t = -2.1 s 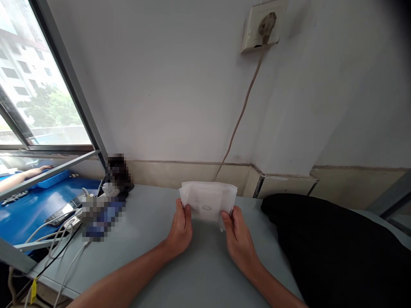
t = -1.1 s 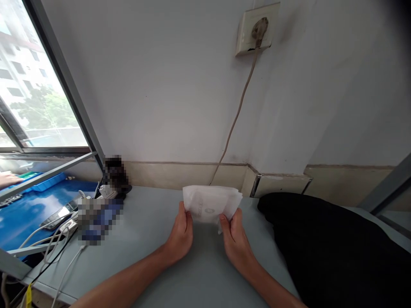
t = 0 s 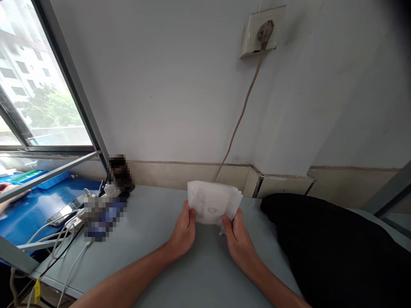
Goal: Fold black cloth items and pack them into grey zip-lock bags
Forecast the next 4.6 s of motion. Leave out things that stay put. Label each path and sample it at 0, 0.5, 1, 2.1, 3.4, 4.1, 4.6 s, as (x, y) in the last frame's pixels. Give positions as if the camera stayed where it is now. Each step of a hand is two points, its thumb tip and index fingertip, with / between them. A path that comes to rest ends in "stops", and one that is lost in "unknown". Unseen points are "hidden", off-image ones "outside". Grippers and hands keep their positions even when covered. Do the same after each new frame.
stack of translucent zip-lock bags: (213, 204) (213, 202) (209, 210) (203, 221) (207, 218) (215, 202) (209, 200)
left hand: (195, 207)/(199, 201) (195, 207)/(201, 204) (193, 204)/(196, 210) (188, 196)/(191, 203) (192, 199)/(193, 207) (194, 204)/(194, 205) (196, 206)/(196, 202)
right hand: (223, 214)/(224, 219) (223, 214)/(224, 219) (221, 213)/(220, 217) (217, 220)/(217, 227) (219, 215)/(217, 219) (231, 210)/(227, 215) (222, 212)/(220, 216)

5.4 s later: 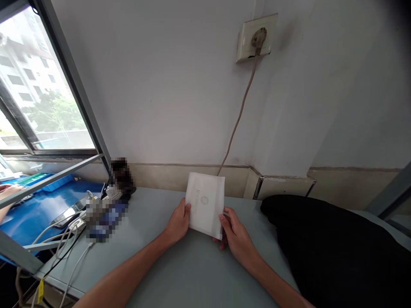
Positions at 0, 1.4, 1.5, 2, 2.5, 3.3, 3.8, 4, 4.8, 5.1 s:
stack of translucent zip-lock bags: (205, 204) (156, 202) (153, 202) (149, 203) (148, 206) stops
right hand: (219, 213)/(216, 211) (218, 215)/(215, 213) (218, 215)/(215, 214) (217, 215)/(214, 214) (216, 216)/(213, 215) (214, 218)/(210, 220) (215, 220)/(213, 227) (214, 223)/(213, 232) (214, 229)/(211, 235) (216, 228)/(213, 232)

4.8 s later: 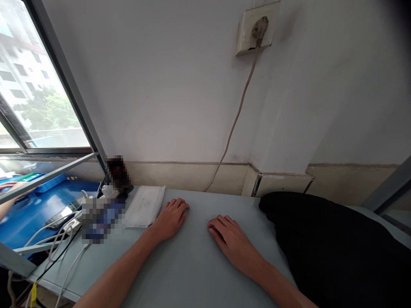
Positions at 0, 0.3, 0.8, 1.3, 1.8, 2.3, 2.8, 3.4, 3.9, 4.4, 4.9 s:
right hand: (212, 228)/(209, 234) (214, 227)/(211, 231) (215, 228)/(211, 231) (216, 229)/(211, 227) (215, 229)/(210, 221) (216, 230)/(210, 221) (216, 229)/(210, 221) (216, 229)/(211, 220) (223, 222)/(217, 215) (307, 201)/(311, 194) (320, 199)/(327, 197)

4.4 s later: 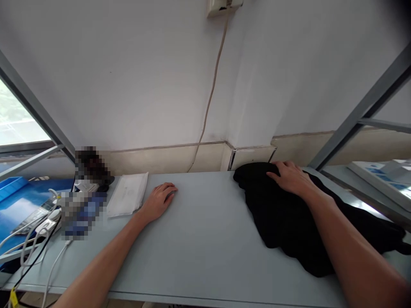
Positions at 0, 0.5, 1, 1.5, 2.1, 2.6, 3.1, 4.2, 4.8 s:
black cloth item: hidden hidden hidden hidden hidden (287, 210) hidden (204, 199) (200, 208)
left hand: (173, 193)/(178, 191) (173, 194)/(179, 191) (173, 194)/(178, 191) (173, 195)/(178, 192) (173, 195)/(179, 191) (173, 195)/(179, 192) (183, 206)/(183, 186) (165, 165)/(170, 168) (173, 178)/(172, 173)
right hand: (268, 168)/(272, 162) (278, 165)/(283, 163) (269, 167)/(276, 165) (270, 166)/(270, 167) stops

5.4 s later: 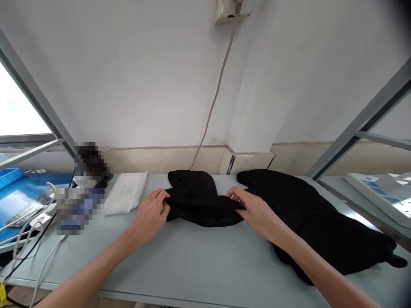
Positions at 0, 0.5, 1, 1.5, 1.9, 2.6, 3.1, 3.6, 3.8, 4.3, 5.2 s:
black cloth item: (200, 202) (205, 248) (196, 239) (194, 217) (193, 220) (190, 203) (187, 190) (184, 197) (189, 206) (193, 209) (189, 212)
left hand: (164, 202)/(170, 203) (176, 245)/(172, 252) (180, 189)/(179, 189) (176, 172)/(174, 173) (175, 199)/(174, 200) (187, 237)/(189, 205) (176, 207)/(183, 206) (172, 191)/(174, 196) (172, 189)/(175, 196) (180, 210)/(178, 203) (183, 214)/(190, 199)
right hand: (235, 206)/(229, 203) (232, 207)/(234, 213) (209, 181)/(214, 185) (209, 175)/(212, 177) (222, 203)/(224, 210) (206, 241)/(195, 210) (210, 205)/(200, 202) (205, 201)/(201, 201) (204, 200)/(205, 205) (206, 200)/(206, 207) (194, 220)/(186, 198)

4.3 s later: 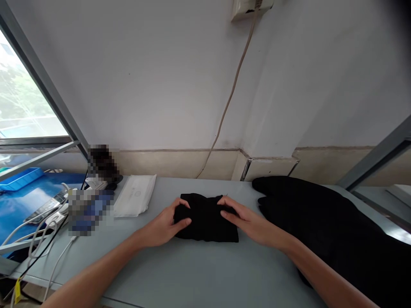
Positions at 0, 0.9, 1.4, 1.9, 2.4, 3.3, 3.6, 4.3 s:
black cloth item: (205, 218) (201, 221) (204, 217) (205, 215) (214, 230) (215, 243) (215, 247) (217, 222)
left hand: (191, 219)/(189, 211) (194, 222)/(202, 206) (191, 216)/(190, 198) (188, 213)/(190, 212) (193, 220)/(199, 215) (199, 218)/(199, 218) (191, 213)/(196, 205) (144, 187)/(143, 193)
right hand: (220, 210)/(220, 217) (207, 231)/(198, 205) (213, 217)/(213, 199) (214, 221)/(210, 202) (205, 218)/(213, 213) (207, 224)/(204, 211) (201, 229)/(207, 231) (213, 203)/(211, 206)

